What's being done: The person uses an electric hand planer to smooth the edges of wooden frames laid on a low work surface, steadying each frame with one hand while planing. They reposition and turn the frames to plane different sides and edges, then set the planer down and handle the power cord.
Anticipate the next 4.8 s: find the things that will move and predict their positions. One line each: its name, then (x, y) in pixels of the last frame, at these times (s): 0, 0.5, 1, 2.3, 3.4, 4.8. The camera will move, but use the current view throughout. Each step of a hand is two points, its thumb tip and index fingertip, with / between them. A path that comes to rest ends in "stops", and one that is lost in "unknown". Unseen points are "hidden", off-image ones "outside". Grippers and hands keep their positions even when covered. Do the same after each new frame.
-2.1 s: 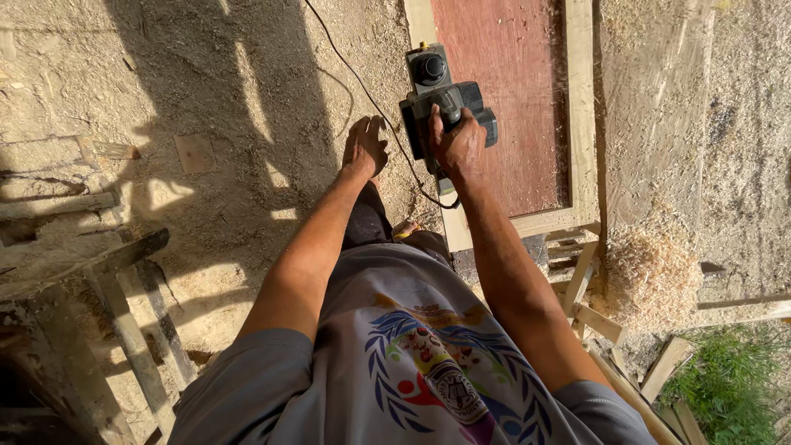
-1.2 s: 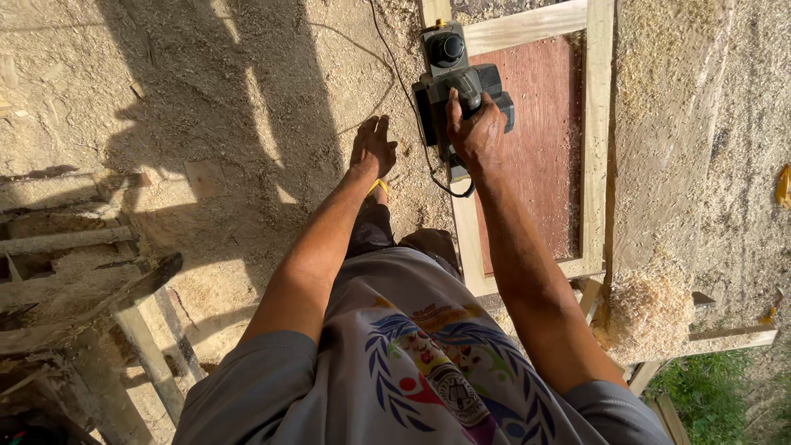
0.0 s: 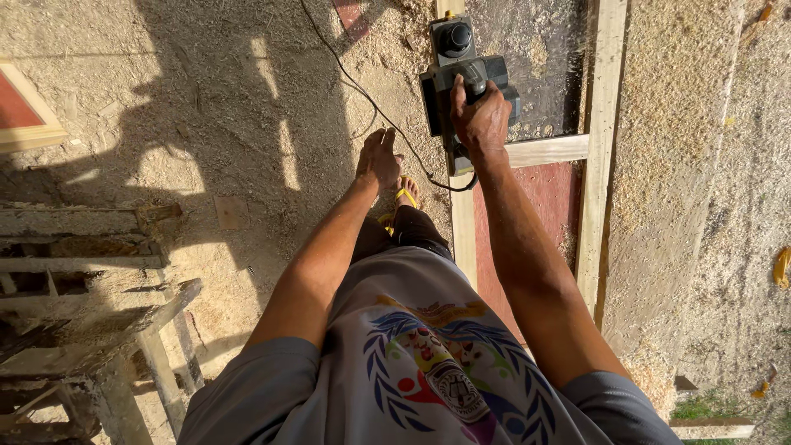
electric hand planer: (463, 87) outside outside outside outside (499, 58)
left hand: (400, 154)/(391, 125) (401, 94)/(390, 63) (387, 26)/outside outside outside outside
right hand: (457, 75)/(481, 86) outside/(472, 5) outside outside outside (504, 61)/(488, 84)

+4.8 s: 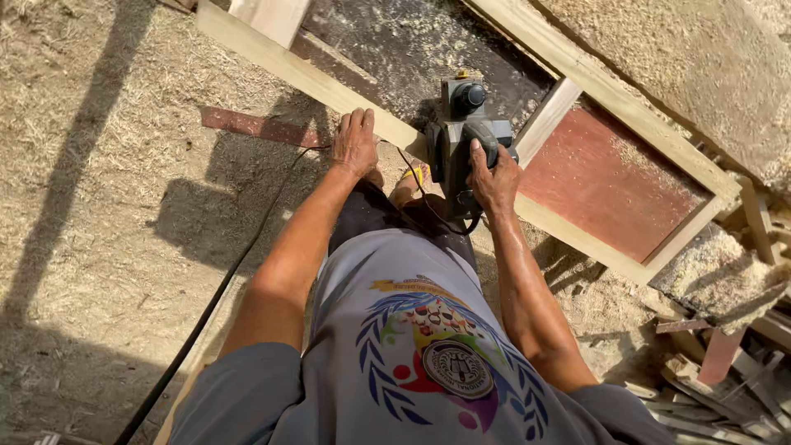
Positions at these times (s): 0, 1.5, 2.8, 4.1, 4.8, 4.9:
electric hand planer: (467, 142) (498, 225) (577, 123) (498, 220) (553, 153) (563, 141)
left hand: (374, 140)/(371, 110) (440, 173)/(456, 156) (444, 177)/(459, 160) (442, 168)/(458, 154) (443, 175)/(459, 157) (444, 176)/(459, 157)
right hand: (474, 145)/(476, 158) (494, 228)/(491, 238) (604, 90)/(599, 96) (494, 219)/(492, 230) (563, 138)/(557, 149) (578, 121)/(571, 132)

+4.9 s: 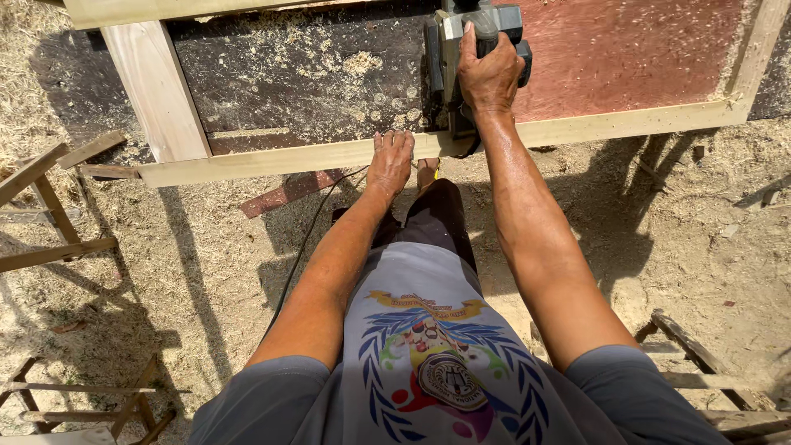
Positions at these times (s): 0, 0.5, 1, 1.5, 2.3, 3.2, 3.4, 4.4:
electric hand planer: (472, 47) (474, 70) (475, 195) (472, 110) (472, 22) (573, 153) (607, 121) (744, 99)
left hand: (405, 152)/(408, 125) (403, 148)/(408, 122) (406, 146)/(408, 124) (405, 149)/(409, 126) (408, 144)/(410, 123) (405, 137)/(399, 111) (435, 139)/(423, 104) (582, 158)/(550, 140)
right hand: (467, 16)/(478, 29) (469, 36)/(476, 51) (470, 202)/(480, 210) (468, 112)/(478, 120) outside (570, 145)/(582, 148) (591, 133)/(605, 123) (744, 115)/(753, 96)

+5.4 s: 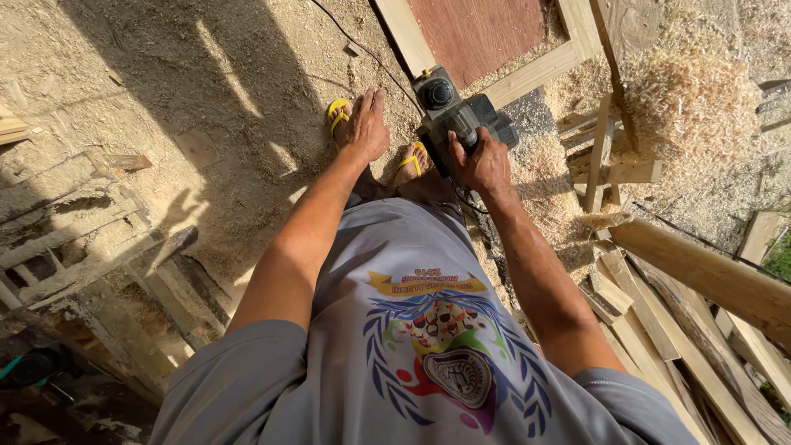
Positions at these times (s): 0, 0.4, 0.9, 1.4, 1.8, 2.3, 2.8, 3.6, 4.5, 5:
electric hand planer: (460, 126) (445, 99) (424, 51) outside outside outside outside outside outside outside
left hand: (388, 128)/(379, 89) (378, 126)/(367, 85) (375, 113)/(366, 70) (369, 85)/(351, 46) (346, 48)/(326, 9) (324, 10)/outside outside outside outside outside
right hand: (450, 137)/(472, 143) (437, 109)/(459, 120) (415, 54)/(437, 65) outside outside outside outside outside outside outside

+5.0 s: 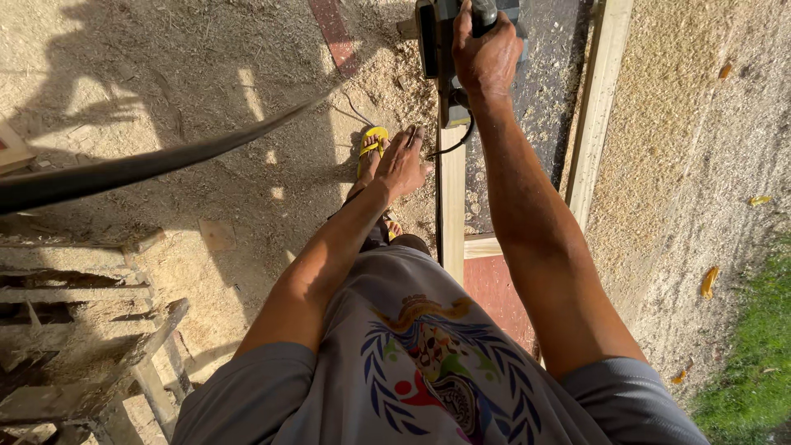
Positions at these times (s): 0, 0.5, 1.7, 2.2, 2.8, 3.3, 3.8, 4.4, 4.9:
electric hand planer: (462, 37) (464, 26) (466, 35) (466, 8) (472, 8) (477, 7) (513, 239) (493, 385) (482, 412)
left hand: (432, 166)/(419, 122) (452, 148)/(427, 104) (459, 176)/(431, 138) (464, 168)/(430, 127) (467, 169)/(429, 125) (423, 157)/(401, 116) (427, 202)/(419, 176) (428, 327)/(427, 304) (441, 363)/(443, 344)
right hand: outside/(474, 17) outside (464, 19)/(474, 36) outside unknown

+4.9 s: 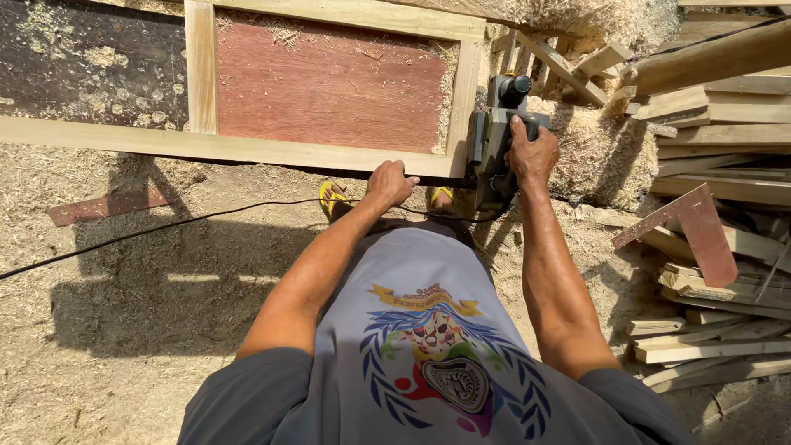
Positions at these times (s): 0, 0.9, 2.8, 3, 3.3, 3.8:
electric hand planer: (504, 136) (540, 118) (546, 160) stops
wooden door frame with red panel: (210, 74) (308, 118) hidden (221, 118) (188, 256) (190, 358)
left hand: (418, 179)/(401, 170) (449, 170)/(434, 154) (331, 298)/(310, 245) (353, 343)/(313, 301) (376, 378)/(306, 351) (355, 419)/(294, 376)
right hand: (515, 117)/(516, 137) (473, 104)/(483, 114) unknown

